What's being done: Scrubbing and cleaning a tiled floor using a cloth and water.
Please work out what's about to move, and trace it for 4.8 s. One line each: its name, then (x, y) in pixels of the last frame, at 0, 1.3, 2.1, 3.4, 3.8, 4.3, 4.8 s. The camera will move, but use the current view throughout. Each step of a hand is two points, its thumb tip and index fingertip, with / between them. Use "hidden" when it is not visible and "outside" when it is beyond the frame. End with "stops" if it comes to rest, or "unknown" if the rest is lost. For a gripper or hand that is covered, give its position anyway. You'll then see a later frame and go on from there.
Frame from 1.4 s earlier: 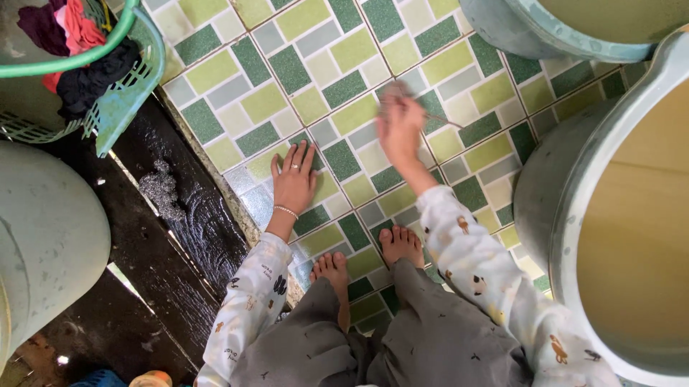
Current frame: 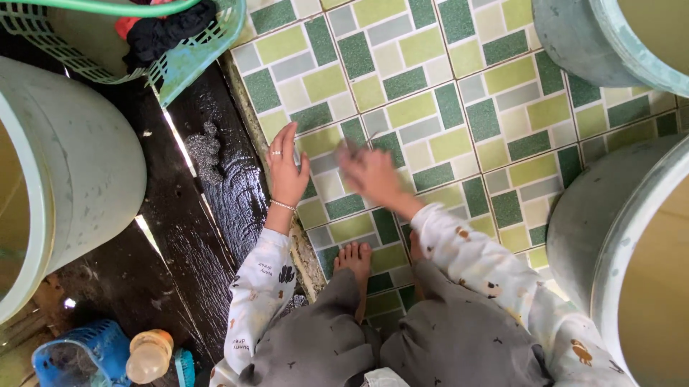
small brown frayed cloth: (351, 155) (327, 194) (526, 221) (397, 228) (368, 311) (343, 201) (336, 329)
left hand: (303, 155)/(294, 123) (312, 143)/(302, 112) (481, 144)/(498, 117) (373, 261)/(365, 248) (289, 284)/(277, 275) (281, 293)/(268, 285) (285, 296)/(273, 285)
right hand: (349, 180)/(339, 159) (341, 210)/(325, 200) (503, 238)/(529, 218) (396, 239)/(397, 219) (377, 321)/(360, 316) (346, 218)/(335, 202) (354, 340)/(331, 336)

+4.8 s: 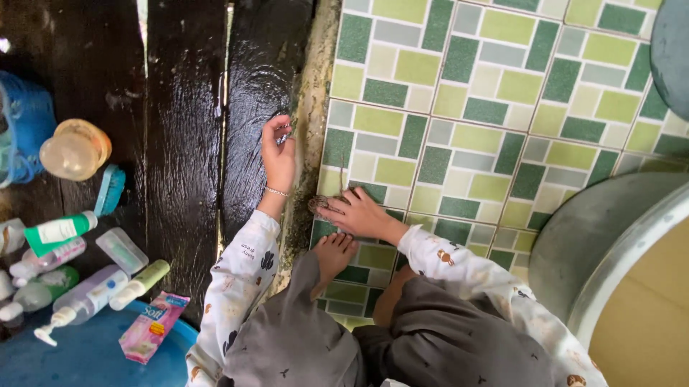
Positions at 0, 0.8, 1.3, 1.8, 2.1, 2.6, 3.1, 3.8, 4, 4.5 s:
small brown frayed cloth: (324, 204) (399, 111) (366, 177) (528, 147) (503, 162) (483, 137) (532, 213) (564, 131) (478, 124) (534, 155)
left hand: (291, 140)/(287, 119) (308, 140)/(307, 121) (368, 134)/(375, 112) (374, 139)/(385, 114) (380, 141)/(391, 117) (380, 144)/(392, 121) (390, 149)/(404, 126) (367, 142)/(376, 118) (373, 140)/(382, 117) (367, 135)/(376, 110)
right hand: (336, 225)/(317, 207) (396, 135)/(395, 106) (366, 197)/(362, 176) (507, 159)/(534, 140) (483, 169)/(508, 156) (466, 148)/(492, 130) (516, 211)/(543, 221) (539, 129)/(576, 128) (465, 134)/(486, 124) (515, 171)/(543, 151)

